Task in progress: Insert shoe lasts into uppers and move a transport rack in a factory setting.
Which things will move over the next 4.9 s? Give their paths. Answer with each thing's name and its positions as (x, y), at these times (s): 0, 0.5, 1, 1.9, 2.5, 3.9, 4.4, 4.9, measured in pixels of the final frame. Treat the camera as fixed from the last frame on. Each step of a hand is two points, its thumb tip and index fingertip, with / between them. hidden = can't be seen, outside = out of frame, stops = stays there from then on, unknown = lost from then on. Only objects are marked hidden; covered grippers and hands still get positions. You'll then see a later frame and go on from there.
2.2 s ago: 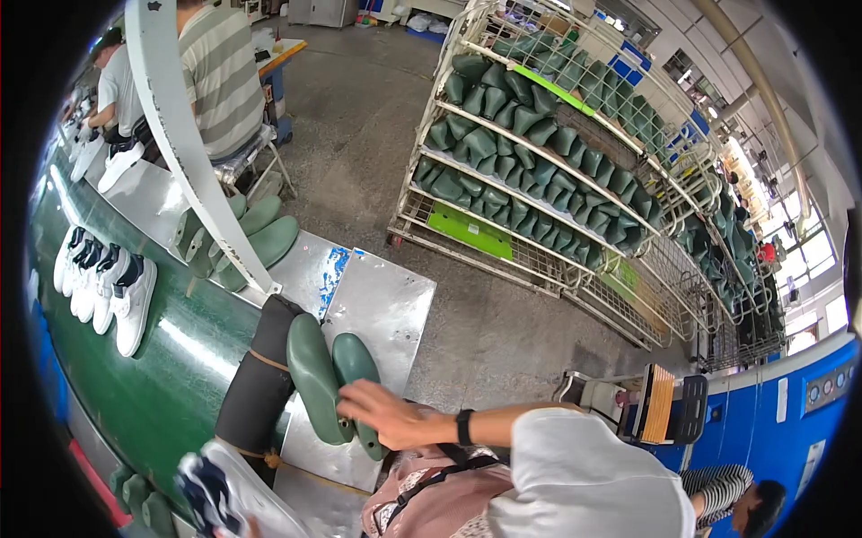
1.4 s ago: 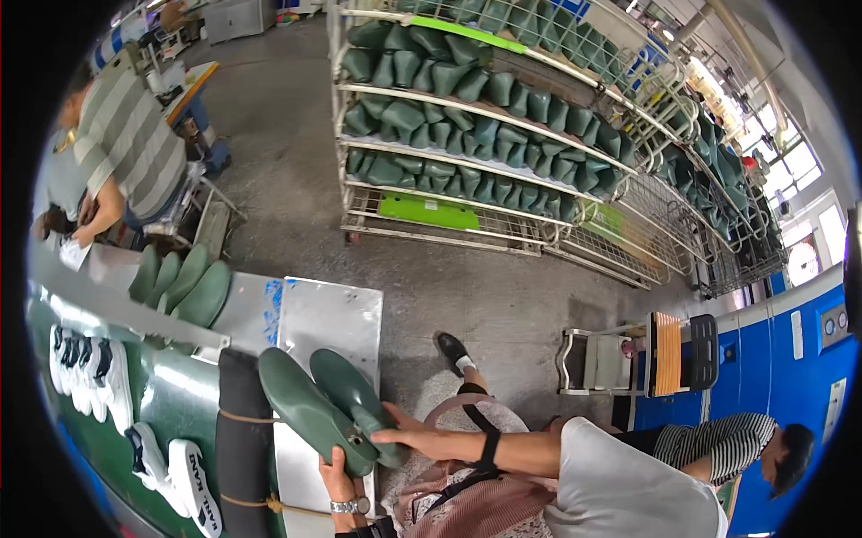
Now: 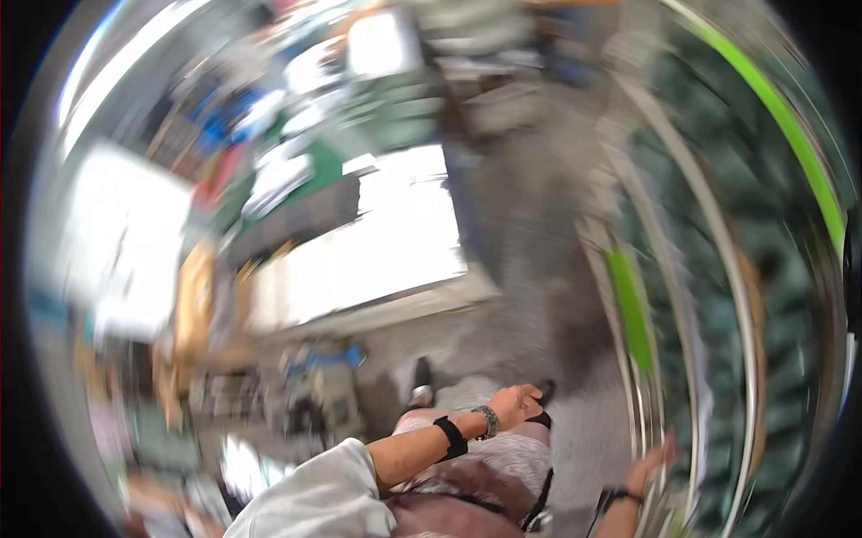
white sneaker: hidden (316, 518) (318, 516) (200, 360) (205, 377) (240, 429) (235, 317) (226, 310)
white sneaker: hidden (293, 507) (299, 502) (241, 296) (241, 296) (241, 296) (241, 296) (254, 282)
green shoe last: hidden outside outside (193, 374) hidden (208, 400) (249, 285) (318, 252)
green shoe last: hidden (293, 532) (301, 525) (231, 277) (231, 277) (231, 277) (231, 277) (244, 277)
left hand: (529, 406)/(526, 396) (326, 516)/(346, 505) (327, 523)/(327, 504) (194, 394)/(196, 386) (219, 390)/(222, 379) (264, 448)/(269, 441) (254, 335)/(249, 344) (276, 280)/(276, 286)
right hand: (658, 428)/(661, 424) (340, 418)/(333, 403) (300, 503)/(302, 499) (214, 323)/(225, 336) (195, 391)/(177, 377) (195, 378)/(206, 398) (232, 278)/(248, 280) (298, 243)/(306, 216)

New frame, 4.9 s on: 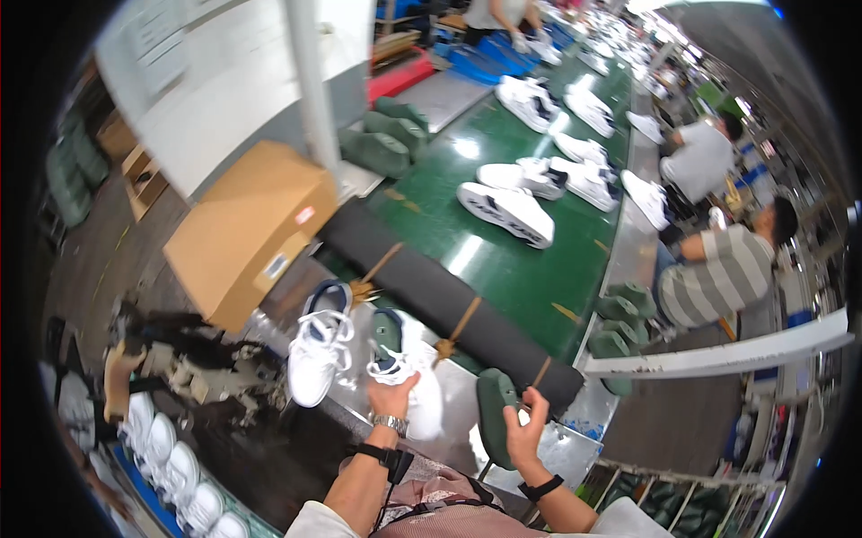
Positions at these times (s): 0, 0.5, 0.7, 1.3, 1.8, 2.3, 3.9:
white sneaker: (407, 374) (254, 450) (219, 435) (215, 443) (227, 445) outside (569, 232)
green shoe last: (500, 417) (515, 415) (515, 415) (515, 415) (515, 415) (515, 415) (474, 448)
green shoe last: (387, 336) (208, 422) hidden hidden hidden (189, 457) (515, 422)
left hand: (419, 377)/(400, 366) (252, 441)/(274, 418) (217, 428)/(237, 395) (231, 457)/(255, 431) (215, 444)/(224, 407) outside/(280, 522) (477, 412)/(475, 413)
right hand: (507, 410)/(531, 389) (243, 434)/(236, 373) (198, 433)/(181, 367) (204, 456)/(172, 391) (205, 469)/(173, 410) (189, 428)/(192, 431) (476, 449)/(464, 458)

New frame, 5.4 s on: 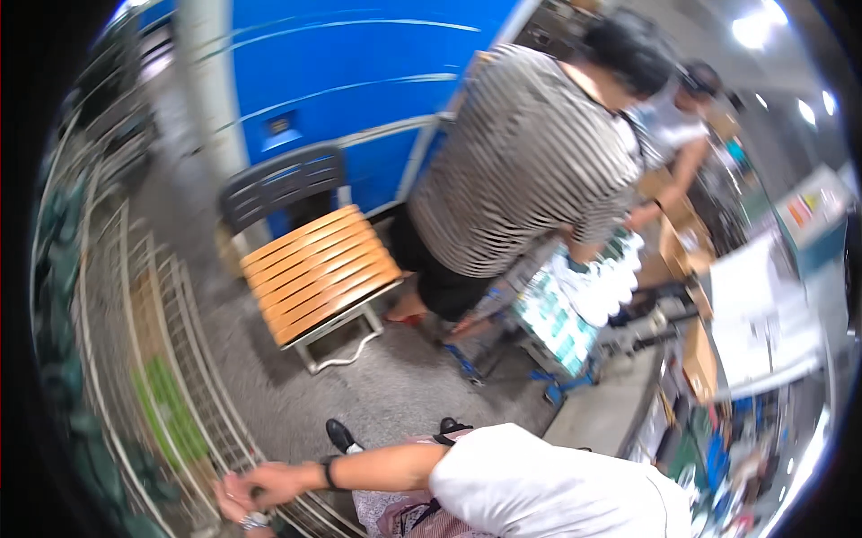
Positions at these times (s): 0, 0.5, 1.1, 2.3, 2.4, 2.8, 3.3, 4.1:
white sneaker: (588, 300) (588, 300) (580, 312) (679, 405) (677, 394) (677, 373) (682, 376) (653, 394)
white sneaker: hidden (621, 287) (665, 316) (704, 434) stops
green shoe last: (590, 270) (590, 270) (586, 272) (703, 370) (702, 359) hidden hidden (687, 358)
green shoe last: hidden (621, 265) (679, 314) (695, 439) (695, 439) hidden hidden hidden
left hand: (217, 491)/(225, 483) (557, 343)/(549, 362) (574, 272)/(582, 297) (683, 375)/(677, 382) (681, 365)/(674, 369) (670, 351)/(669, 363) (676, 368)/(681, 380) (651, 388)/(645, 386)
right hand: (259, 507)/(248, 493) (619, 291)/(615, 300) (662, 335)/(660, 325) (695, 396)/(689, 390) (698, 383)/(698, 381) (692, 352)/(709, 340) (695, 360)/(713, 353) (682, 381)/(670, 378)

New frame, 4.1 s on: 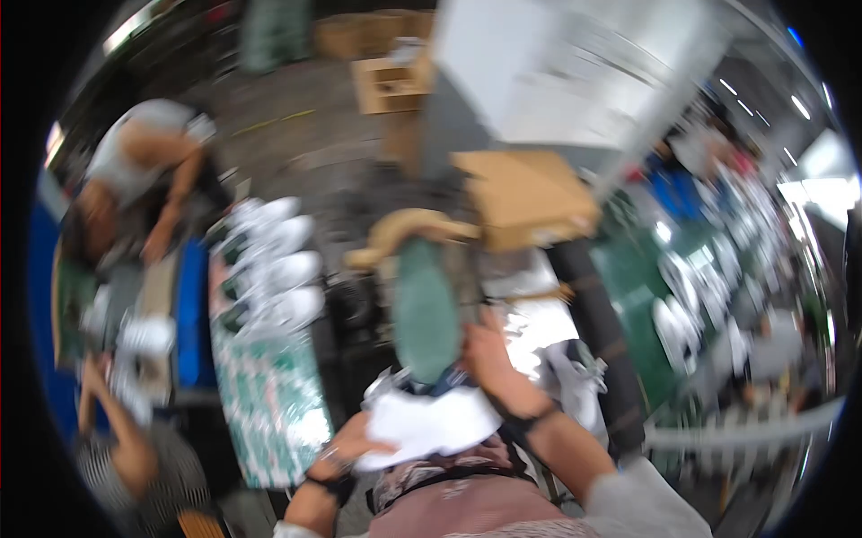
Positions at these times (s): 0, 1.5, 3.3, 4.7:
white sneaker: (424, 424) (672, 354) stops
white sneaker: (576, 383) (520, 358) (424, 405) (686, 344)
green shoe last: (426, 309) (610, 434) (610, 434) (580, 459)
green shoe last: hidden (492, 311) (417, 308) (621, 440)
left hand: (396, 450)/(402, 429) (480, 360)/(476, 350) (389, 421)/(396, 403) (613, 390)/(619, 374)
right hand: (465, 328)/(450, 331) (539, 342)/(535, 314) (445, 306)/(427, 304) (570, 444)/(573, 458)

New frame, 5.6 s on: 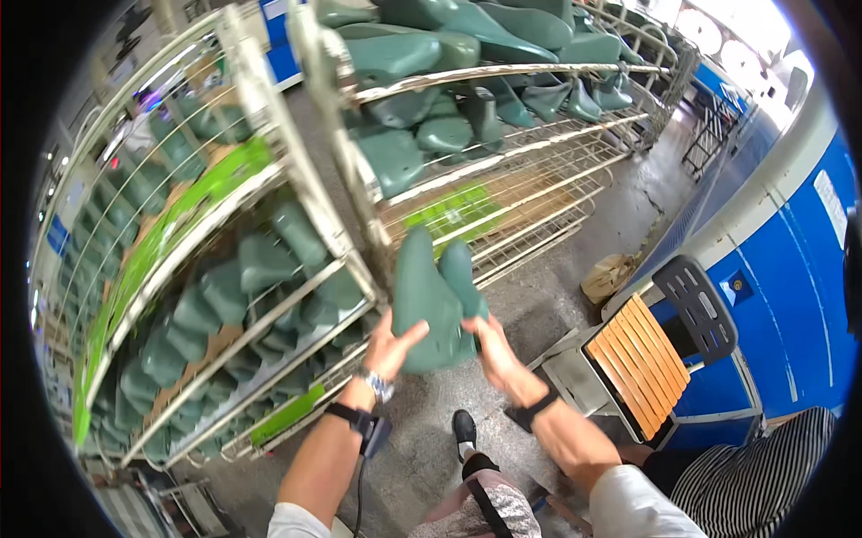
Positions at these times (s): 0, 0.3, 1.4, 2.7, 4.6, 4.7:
left hand: (425, 336)/(409, 308) (434, 324)/(428, 310) outside unknown
right hand: (465, 332)/(461, 313) (450, 285)/(457, 276) outside unknown

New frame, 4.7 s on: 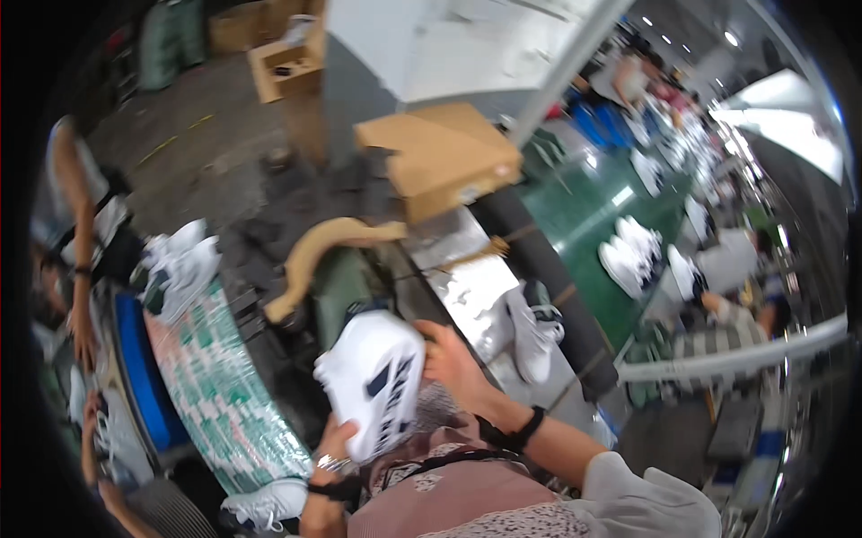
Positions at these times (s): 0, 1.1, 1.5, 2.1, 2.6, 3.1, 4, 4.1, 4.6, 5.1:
white sneaker: (373, 383) (479, 273) (479, 273) (479, 273) (479, 273) (479, 273) (479, 273) (479, 273) (532, 273) (636, 281)
white sneaker: (533, 331) (539, 333) (545, 345) (375, 283) (363, 300) (365, 307) (418, 397) (463, 358) (523, 307) (611, 286)
green shoe last: (343, 289) (574, 401) (585, 392) (585, 392) (585, 392) (585, 392) (585, 392) (585, 392) (580, 381) (559, 415)
green shoe last: (540, 299) (540, 307) (524, 305) hidden hidden hidden (464, 301) (549, 314) (593, 396) (565, 386)
left hand: (356, 424)/(367, 396) (546, 348)/(538, 338) (533, 353)/(524, 354) (342, 301)/(366, 288) (345, 330)/(379, 311) (333, 332)/(365, 308) (398, 401)/(385, 368) (448, 374)/(431, 335) (509, 307)/(494, 281) (553, 376)/(547, 369)
right hand: (440, 329)/(415, 328) (574, 402)/(587, 394) (571, 330)/(531, 331) (344, 295)/(341, 219) (337, 318)/(334, 257) (339, 326)/(341, 272) (472, 359)/(501, 276) (543, 351)/(580, 313) (556, 396)/(589, 377) (553, 408)/(552, 428)

